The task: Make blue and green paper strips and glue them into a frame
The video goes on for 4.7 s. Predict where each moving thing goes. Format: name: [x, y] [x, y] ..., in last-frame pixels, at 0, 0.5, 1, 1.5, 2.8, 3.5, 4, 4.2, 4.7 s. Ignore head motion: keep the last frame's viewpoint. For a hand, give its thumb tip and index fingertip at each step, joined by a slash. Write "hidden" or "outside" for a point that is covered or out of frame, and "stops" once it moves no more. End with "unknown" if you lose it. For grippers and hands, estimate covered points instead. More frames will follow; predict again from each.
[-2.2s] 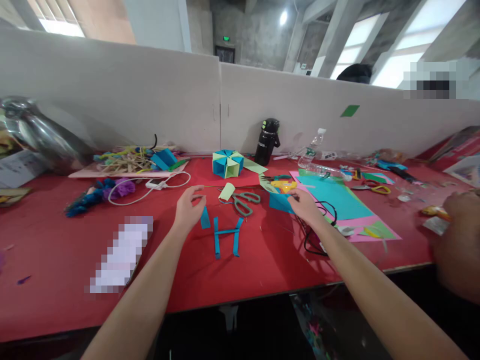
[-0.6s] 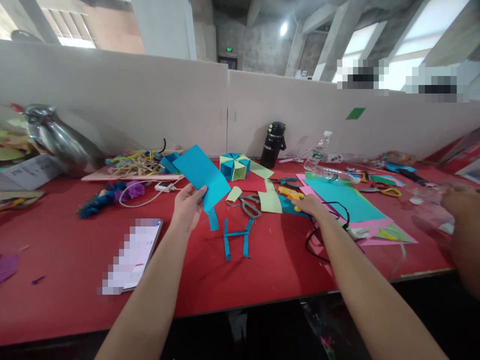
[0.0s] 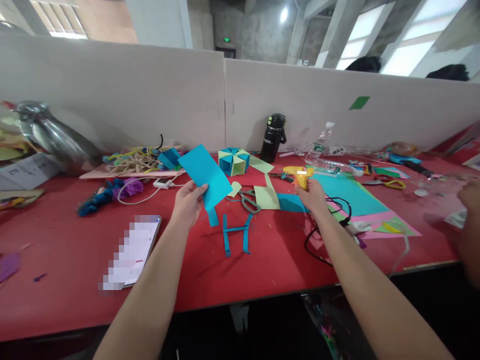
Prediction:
blue paper sheet: [205, 176] [216, 183] [223, 182] [244, 182] [239, 172] [235, 184] [232, 187] [224, 180] [204, 165]
yellow glue gun: [300, 175] [291, 183] stops
left hand: [211, 184]/[207, 178] [217, 187]/[213, 181] [220, 186]/[219, 180] [233, 195]/[227, 188] [223, 187]/[220, 173] [224, 180]/[222, 181] [217, 179]/[219, 180] [209, 176]/[208, 178] [196, 180]/[188, 181]
right hand: [294, 185]/[298, 186] [293, 196]/[301, 191] [241, 184]/[236, 186] [252, 182]/[253, 183] [249, 183]/[250, 186] [247, 184]/[245, 185] [247, 185]/[242, 185] [248, 183]/[242, 181] [252, 199]/[253, 195]

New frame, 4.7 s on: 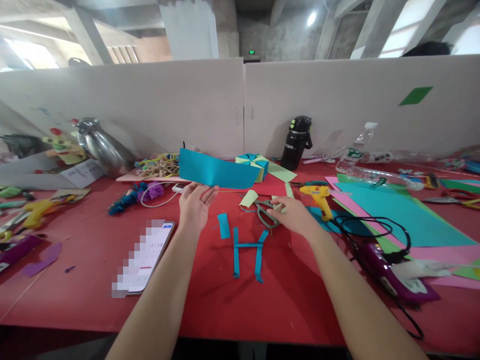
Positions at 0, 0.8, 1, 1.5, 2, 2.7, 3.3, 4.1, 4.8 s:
blue paper sheet: [217, 171] [208, 180] [205, 179] [204, 183] [204, 186] [199, 208] stops
grey-handled scissors: [264, 212] [265, 212] [266, 210] [278, 191] [277, 186] [248, 205] stops
light green paper sheet: [289, 212] [289, 212] [289, 212] [289, 212] [289, 212] [289, 212] [284, 199] [243, 203] [243, 194]
small light green paper scrap: [249, 199] [249, 199] [249, 199] [260, 197] [256, 203] [256, 203] [256, 203] hidden hidden
left hand: [209, 187]/[201, 187] [202, 187]/[199, 190] [198, 187]/[195, 190] [199, 190]/[198, 190] [209, 191]/[210, 190] [216, 187]/[215, 201] [216, 189]/[215, 201] [236, 197]/[223, 177] [243, 206]/[234, 183]
right hand: [269, 210]/[270, 205] [266, 216]/[272, 205] [266, 214]/[272, 208] [276, 194]/[279, 204] [280, 191]/[274, 193] [268, 199]/[269, 194] [289, 205]/[281, 195] [254, 215]/[240, 209] [253, 208]/[255, 210]

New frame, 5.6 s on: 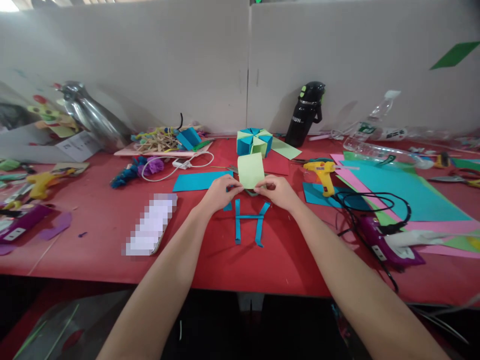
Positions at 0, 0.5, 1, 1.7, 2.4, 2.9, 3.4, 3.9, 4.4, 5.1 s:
left hand: [243, 188]/[243, 190] [247, 190]/[243, 189] [242, 187]/[243, 190] [251, 192]/[252, 189] [244, 186]/[252, 188] [248, 184]/[253, 183] [248, 173]/[245, 181] [250, 175]/[249, 172] [251, 174]/[249, 176] [255, 179]/[257, 178]
right hand: [253, 189]/[255, 189] [257, 190]/[259, 190] [257, 190]/[259, 191] [257, 186]/[261, 185] [256, 186]/[257, 183] [255, 185]/[254, 185] [260, 174]/[259, 175] [251, 180]/[247, 180] [253, 179]/[250, 181] [256, 180]/[250, 181]

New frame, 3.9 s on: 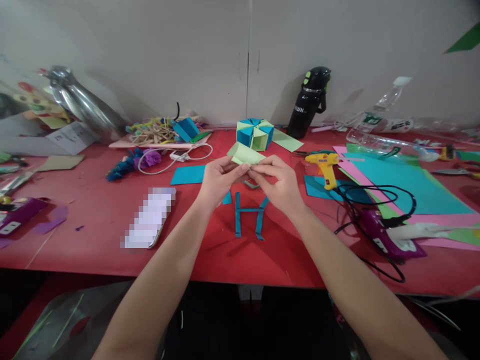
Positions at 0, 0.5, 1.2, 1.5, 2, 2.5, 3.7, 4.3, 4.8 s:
light green paper sheet: [246, 155] [247, 156] [244, 156] [243, 156] [242, 155] [243, 156] [277, 166] [281, 202] [247, 194]
narrow blue paper strip: [238, 214] [238, 214] [238, 214] [238, 214] [238, 214] [238, 214] [238, 214] [238, 214] [227, 215]
short narrow blue paper strip: [250, 210] [250, 210] [250, 210] [250, 210] [250, 210] [250, 210] [250, 210] [250, 210] [214, 205]
left hand: [250, 166]/[249, 163] [250, 166]/[248, 168] [255, 171]/[257, 170] [251, 166]/[253, 165] [250, 162]/[248, 171] [254, 165]/[259, 168] [243, 256]/[232, 200] [258, 238]/[264, 243] [225, 232]/[233, 237]
right hand: [251, 172]/[247, 172] [253, 171]/[250, 173] [256, 171]/[249, 173] [256, 170]/[249, 171] [254, 170]/[246, 171] [257, 167]/[249, 168] [301, 179]/[298, 184] [287, 232]/[285, 237] [247, 229]/[243, 234]

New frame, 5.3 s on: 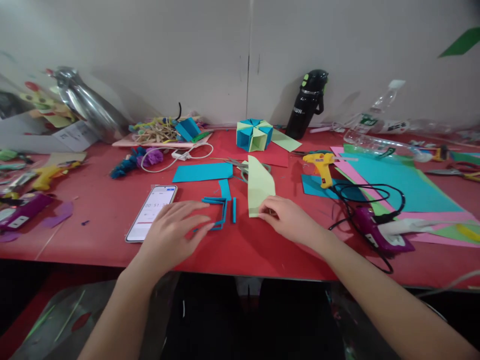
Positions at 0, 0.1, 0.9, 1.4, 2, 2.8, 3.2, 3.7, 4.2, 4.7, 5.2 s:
light green paper sheet: [259, 186] [271, 185] [280, 184] [281, 168] [263, 182] [254, 180] [253, 180] [250, 180] [250, 179] [252, 179] [262, 177]
left hand: [210, 223]/[211, 222] [217, 223]/[220, 219] [259, 207]/[260, 211] [269, 184]/[279, 185] [254, 209]/[258, 214] [257, 211]/[256, 217] [248, 214]/[252, 217] [253, 210]/[252, 212] [254, 210]/[254, 212] [249, 211]/[253, 216] [248, 208]/[252, 213]
right hand: [260, 214]/[261, 219] [262, 211]/[262, 216] [269, 213]/[270, 214] [285, 189]/[280, 185] [268, 213]/[267, 211] [268, 213]/[265, 215] [264, 211]/[264, 214] [261, 208]/[263, 210] stops

